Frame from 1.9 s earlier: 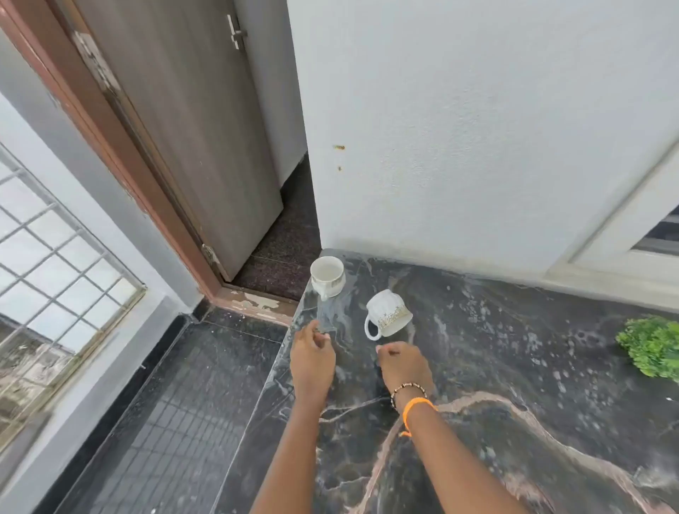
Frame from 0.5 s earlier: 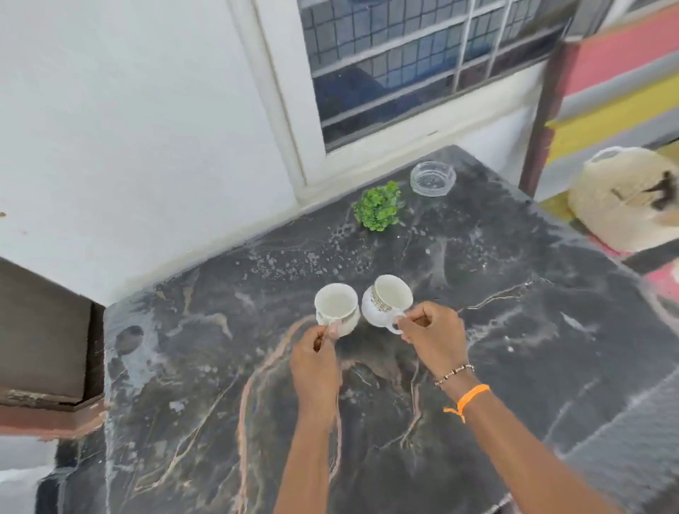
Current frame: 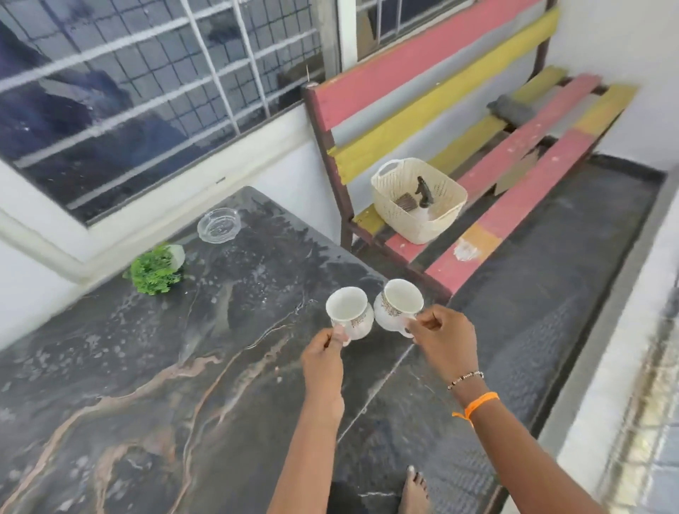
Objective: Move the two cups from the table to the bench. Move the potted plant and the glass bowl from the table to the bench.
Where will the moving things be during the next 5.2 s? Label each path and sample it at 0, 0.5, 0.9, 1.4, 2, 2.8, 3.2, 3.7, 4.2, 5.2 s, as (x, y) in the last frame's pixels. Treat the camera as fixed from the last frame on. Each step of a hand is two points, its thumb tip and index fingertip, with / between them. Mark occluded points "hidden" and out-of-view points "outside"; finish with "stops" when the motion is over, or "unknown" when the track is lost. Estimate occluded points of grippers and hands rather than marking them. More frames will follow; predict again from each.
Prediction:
white patterned cup: (349, 312) (462, 242) (464, 239) (454, 252) (452, 256) stops
white patterned cup: (398, 305) (505, 249) (504, 239) (477, 244) (472, 248) stops
small green potted plant: (158, 268) (158, 268) (158, 268) (158, 268) (158, 268) (158, 268) (158, 268) (157, 267) (157, 250) (387, 213)
clear glass bowl: (220, 225) (220, 225) (220, 225) (220, 225) (220, 225) (220, 225) (220, 225) (222, 224) (222, 224) (423, 199)
left hand: (340, 329)/(350, 339) (455, 252)/(461, 260) (459, 250)/(465, 256) (457, 263)/(461, 264) (457, 264)/(455, 265) (326, 251)/(330, 240) (228, 266)/(223, 272) (169, 238)/(179, 280) (182, 238)/(172, 258) (411, 218)/(385, 212)
right hand: (408, 323)/(416, 331) (512, 260)/(518, 267) (508, 251)/(514, 250) (485, 255)/(490, 255) (482, 256)/(482, 258) (344, 228)/(346, 227) (263, 234)/(257, 235) (228, 223)/(242, 235) (238, 229)/(240, 230) (436, 202)/(451, 202)

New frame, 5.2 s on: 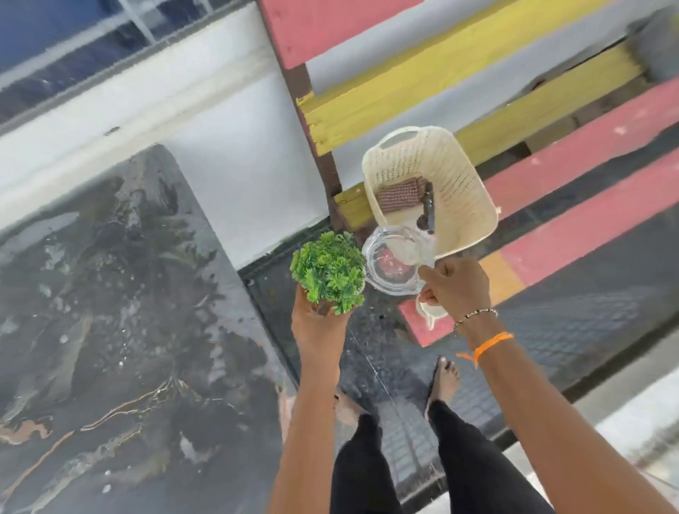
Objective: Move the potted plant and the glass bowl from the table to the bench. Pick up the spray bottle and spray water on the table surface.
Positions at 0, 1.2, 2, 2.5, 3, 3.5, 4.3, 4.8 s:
small green potted plant: (329, 272) (510, 265) (521, 271) (528, 266) stops
clear glass bowl: (398, 260) (545, 259) (547, 259) (547, 259) (547, 259) (547, 259) hidden hidden
white spray bottle with black trigger: (422, 219) (422, 219) (422, 219) (422, 219) (425, 229) (427, 215) outside outside
left hand: (360, 297)/(326, 270) (515, 275)/(504, 265) (520, 288)/(506, 259) (450, 266)/(445, 249) (427, 276)/(429, 265) (399, 294)/(404, 282) outside outside
right hand: (420, 268)/(437, 285) (557, 275)/(567, 278) (552, 279)/(552, 281) (467, 227)/(461, 208) (441, 240)/(428, 198) (432, 225)/(431, 184) outside outside

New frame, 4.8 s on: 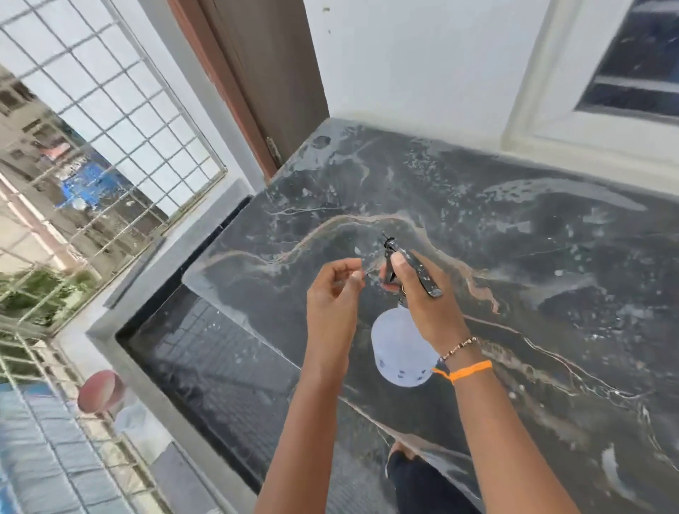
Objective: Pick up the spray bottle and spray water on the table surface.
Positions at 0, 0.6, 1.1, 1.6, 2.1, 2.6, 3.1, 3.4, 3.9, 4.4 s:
white spray bottle with black trigger: (406, 330) (316, 219) (302, 192) (319, 196) (385, 223) (493, 266) (595, 308) (615, 318) (586, 391) (504, 432)
left hand: (359, 270)/(367, 261) (293, 191)/(296, 186) (299, 207)/(299, 185) (301, 215)/(303, 185) (355, 233)/(368, 199) (445, 270)/(463, 233) (476, 309)/(500, 258) (476, 311)/(499, 261) (472, 330)/(496, 282) (433, 341)/(458, 291)
right hand: (392, 255)/(381, 275) (321, 151)/(313, 172) (310, 129)/(306, 150) (332, 137)/(328, 152) (413, 164)/(404, 175) (535, 203)/(529, 211) (672, 244)/(662, 253) outside (616, 283)/(600, 334) (558, 324)/(533, 349)

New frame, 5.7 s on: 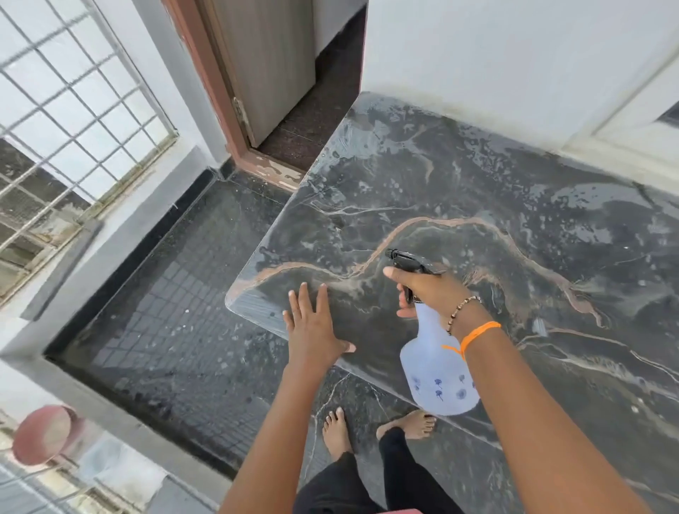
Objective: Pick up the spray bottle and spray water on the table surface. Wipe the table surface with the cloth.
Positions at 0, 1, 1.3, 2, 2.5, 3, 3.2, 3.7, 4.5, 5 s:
white spray bottle with black trigger: (435, 352) (487, 464) (545, 511) outside outside outside outside outside outside outside
left hand: (350, 339)/(318, 281) (406, 385)/(396, 320) (456, 420)/(448, 341) outside outside outside outside outside outside outside
right hand: (382, 271)/(389, 281) (450, 365)/(458, 371) (513, 413)/(521, 418) outside outside outside outside outside outside outside

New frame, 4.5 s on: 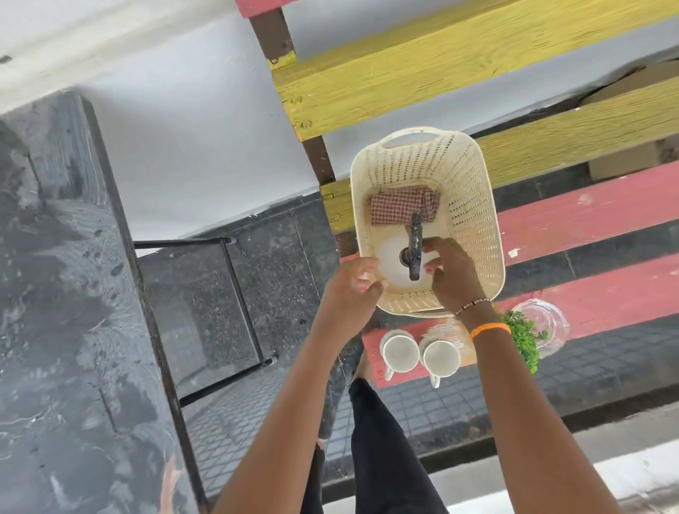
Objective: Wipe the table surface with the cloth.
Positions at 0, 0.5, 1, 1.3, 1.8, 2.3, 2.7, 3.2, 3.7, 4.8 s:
red checkered cloth: (403, 206) (397, 207) (386, 186) (244, 192) outside outside outside outside outside outside
left hand: (385, 279)/(385, 258) (373, 261)/(372, 244) (351, 254)/(356, 234) (253, 241)/(266, 219) (10, 490)/(60, 449) outside outside outside outside outside
right hand: (443, 272)/(419, 249) (402, 208)/(402, 190) (401, 171)/(409, 164) (268, 178)/(271, 167) outside outside outside outside outside outside

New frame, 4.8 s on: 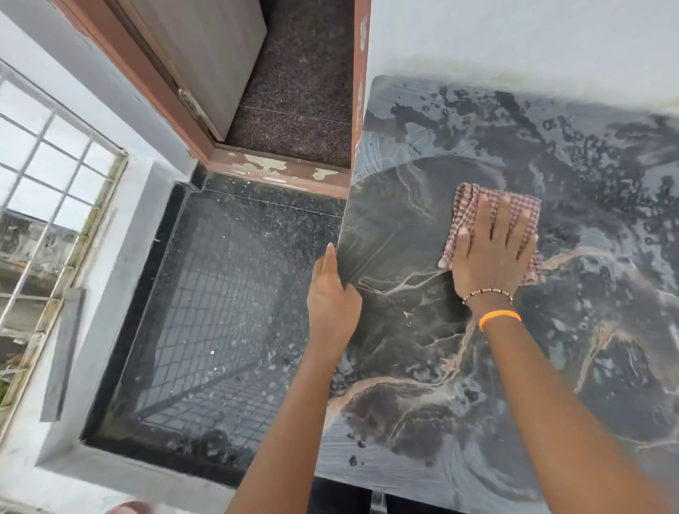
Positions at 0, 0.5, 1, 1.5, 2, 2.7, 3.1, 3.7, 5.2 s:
red checkered cloth: (492, 232) (402, 160) (417, 189) (460, 136) (407, 102) (586, 157) (478, 147) (610, 234) (559, 269)
left hand: (341, 284)/(328, 241) (344, 243)/(332, 211) (355, 233)/(342, 194) (385, 230)/(345, 191) (402, 237)/(351, 187) (455, 260)/(413, 188) (456, 265)/(411, 188) (470, 312)/(419, 231) (520, 350)/(483, 263)
right hand: (465, 234)/(484, 203) (376, 169)/(383, 134) (385, 199)/(383, 167) (431, 134)/(450, 103) (374, 103)/(385, 67) (556, 144)/(586, 117) (443, 146)/(458, 111) (569, 229)/(588, 198) (523, 279)/(517, 240)

